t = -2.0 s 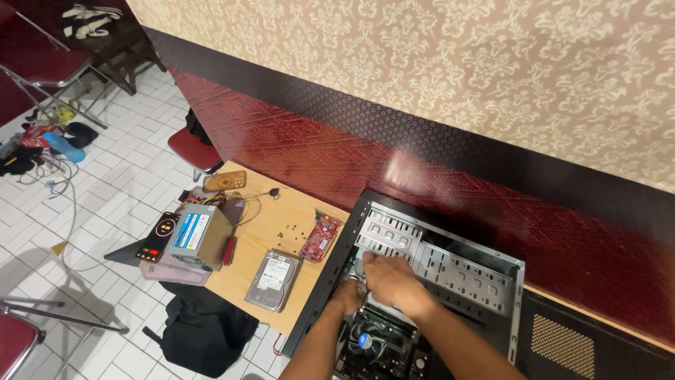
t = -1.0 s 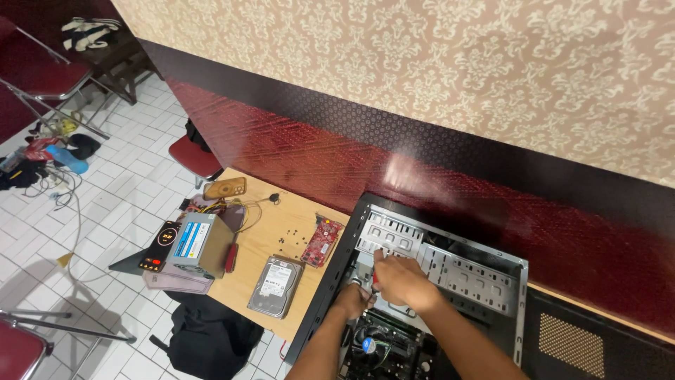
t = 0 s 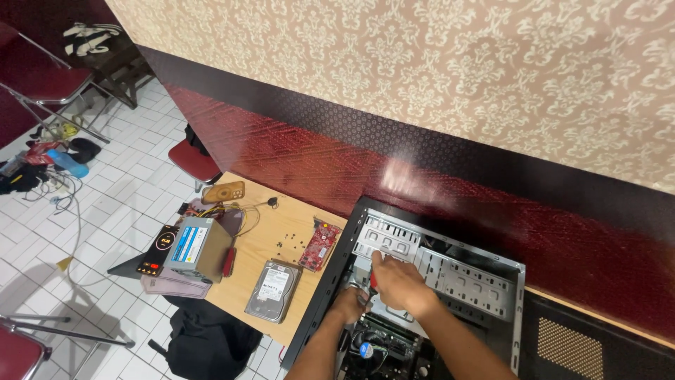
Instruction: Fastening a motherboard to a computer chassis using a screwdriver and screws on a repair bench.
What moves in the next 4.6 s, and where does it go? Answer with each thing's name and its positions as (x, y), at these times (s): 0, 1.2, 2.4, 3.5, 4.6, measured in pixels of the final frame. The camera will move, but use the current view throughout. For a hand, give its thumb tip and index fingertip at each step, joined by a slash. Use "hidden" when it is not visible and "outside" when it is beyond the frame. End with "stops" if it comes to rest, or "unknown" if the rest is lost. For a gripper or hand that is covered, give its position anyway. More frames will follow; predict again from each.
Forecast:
left hand: (370, 310)/(367, 302) (370, 308)/(367, 304) (360, 309)/(364, 305) (360, 318)/(361, 315) (362, 312)/(364, 310)
right hand: (393, 288)/(378, 265) (385, 300)/(388, 273) (376, 292)/(383, 275) (374, 299)/(376, 282) (380, 285)/(385, 269)

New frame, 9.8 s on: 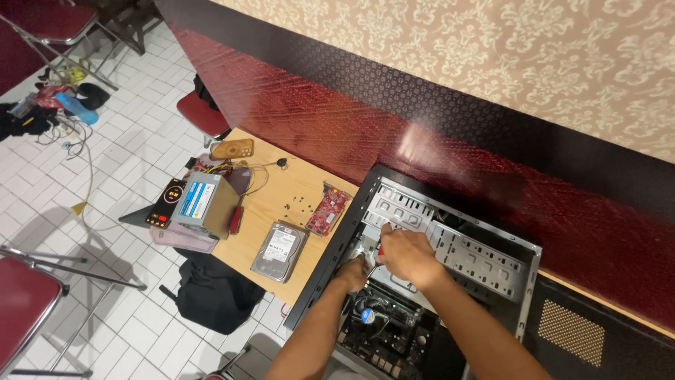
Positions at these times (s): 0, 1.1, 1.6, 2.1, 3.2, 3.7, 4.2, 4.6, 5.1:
left hand: (364, 274)/(367, 271) (366, 280)/(366, 273) (367, 281)/(367, 274) (364, 282)/(367, 276) (362, 278)/(368, 273) (362, 277)/(370, 271) (369, 261)/(367, 257) (364, 274)/(366, 273) (355, 286)/(363, 278)

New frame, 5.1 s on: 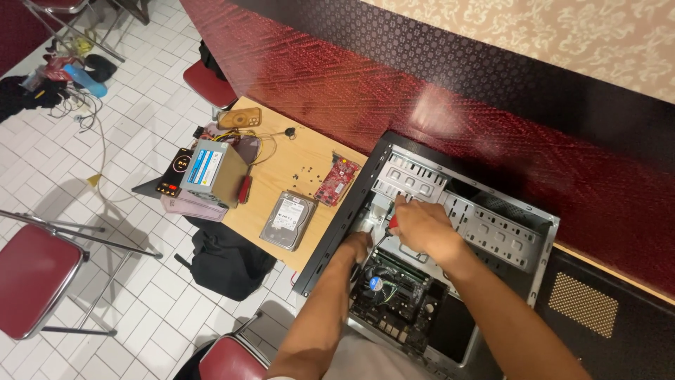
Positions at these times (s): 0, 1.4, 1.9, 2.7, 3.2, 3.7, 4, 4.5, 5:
red-handled screwdriver: (392, 225) (389, 223) (387, 220) (378, 228) (383, 231) stops
left hand: (363, 257)/(370, 250) (378, 222)/(378, 226) (374, 248)/(377, 237) (371, 243)/(374, 237) (366, 243)/(369, 237) (369, 242)/(371, 239) stops
right hand: (399, 233)/(404, 213) (393, 231)/(400, 211) (392, 228)/(399, 211) (381, 240)/(386, 226) (402, 239)/(386, 210) (386, 235)/(387, 206) (382, 237)/(389, 207) (402, 235)/(391, 211) (398, 236)/(389, 209)

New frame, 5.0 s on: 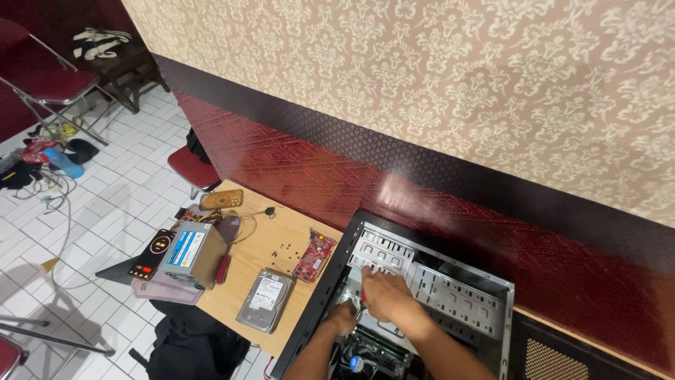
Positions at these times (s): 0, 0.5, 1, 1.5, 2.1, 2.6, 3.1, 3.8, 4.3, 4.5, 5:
left hand: (351, 319)/(355, 314) (353, 319)/(356, 315) (352, 320)/(355, 315) (354, 318)/(354, 315) (363, 312)/(354, 318) (348, 318)/(350, 317) (349, 319)/(349, 320) (345, 323)/(348, 328) (349, 318)/(347, 322) stops
right hand: (377, 306)/(367, 281) (362, 302)/(368, 272) (365, 300)/(371, 274) (359, 300)/(364, 273) (369, 302)/(364, 273) (382, 299)/(370, 268) (368, 300)/(369, 267) (367, 302)/(372, 274) (372, 304)/(378, 275) (373, 304)/(379, 277) (365, 301)/(374, 279)

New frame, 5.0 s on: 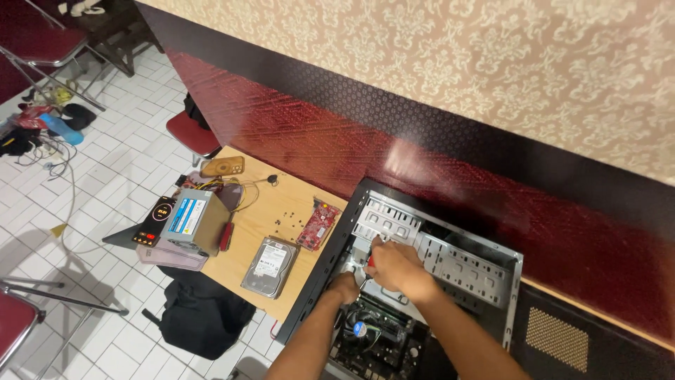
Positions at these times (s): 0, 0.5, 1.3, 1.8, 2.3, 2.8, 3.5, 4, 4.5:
right hand: (370, 270)/(379, 248) (369, 273)/(374, 252) (369, 276)/(376, 250) (362, 272)/(367, 236) (363, 273)/(368, 242) (363, 272)/(370, 246) (360, 273)/(375, 254) (362, 274)/(375, 254) (356, 272)/(370, 253)

